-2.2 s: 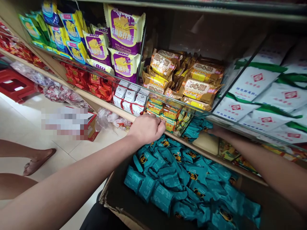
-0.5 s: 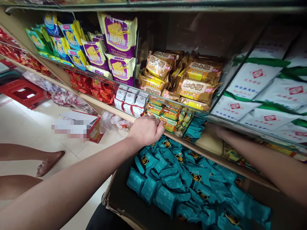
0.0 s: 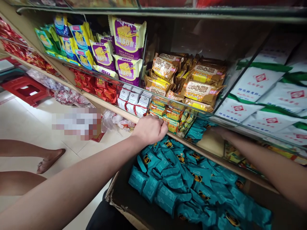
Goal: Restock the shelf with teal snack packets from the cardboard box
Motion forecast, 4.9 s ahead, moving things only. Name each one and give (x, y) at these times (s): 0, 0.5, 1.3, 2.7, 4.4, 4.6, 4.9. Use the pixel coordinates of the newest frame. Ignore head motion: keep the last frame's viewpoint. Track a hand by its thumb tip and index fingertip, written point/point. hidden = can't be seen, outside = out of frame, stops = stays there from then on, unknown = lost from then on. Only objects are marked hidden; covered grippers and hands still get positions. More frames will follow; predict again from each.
teal snack packet: hidden hidden (193, 169) (231, 145) hidden hidden hidden

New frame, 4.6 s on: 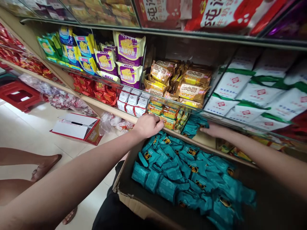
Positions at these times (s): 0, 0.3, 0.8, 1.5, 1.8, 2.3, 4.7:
teal snack packet: hidden hidden (223, 208) (221, 228) outside outside hidden
left hand: (163, 121)/(156, 126) (163, 121)/(156, 126) (179, 147)/(179, 133) outside/(221, 202) (230, 223)/(225, 208) (212, 213)/(216, 202) (162, 121)/(157, 124)
right hand: (201, 127)/(201, 122) (181, 177)/(173, 171) (217, 203)/(218, 202) outside/(245, 216) outside outside/(222, 221) unknown

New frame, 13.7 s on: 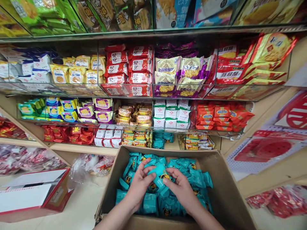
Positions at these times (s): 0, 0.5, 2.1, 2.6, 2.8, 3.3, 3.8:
teal snack packet: (162, 176) (168, 175) hidden hidden (168, 140) stops
left hand: (158, 170)/(152, 159) (162, 182)/(157, 156) (130, 151)/(130, 147) (129, 151)/(130, 148) (129, 152)/(130, 148) (129, 150)/(129, 148) (129, 150)/(128, 146)
right hand: (164, 177)/(164, 171) (165, 174)/(164, 162) unknown

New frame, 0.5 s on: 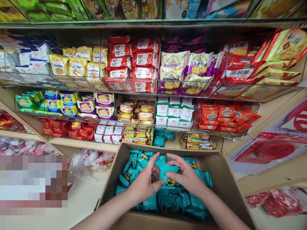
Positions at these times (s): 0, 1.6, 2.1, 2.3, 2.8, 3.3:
teal snack packet: (168, 175) hidden hidden (169, 139) stops
left hand: (163, 182)/(158, 155) (130, 149)/(130, 145) (129, 149)/(130, 146) (129, 149)/(130, 146) (129, 148)/(129, 146) (129, 147)/(129, 143)

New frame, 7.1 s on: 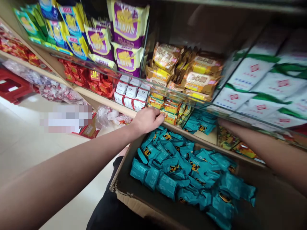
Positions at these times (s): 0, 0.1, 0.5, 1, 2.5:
teal snack packet: (231, 185) (231, 185) (229, 183) (228, 182) (241, 224)
left hand: (162, 114)/(157, 121) (162, 114)/(156, 121) (161, 114)/(155, 121) (157, 112)/(157, 110) outside/(238, 192)

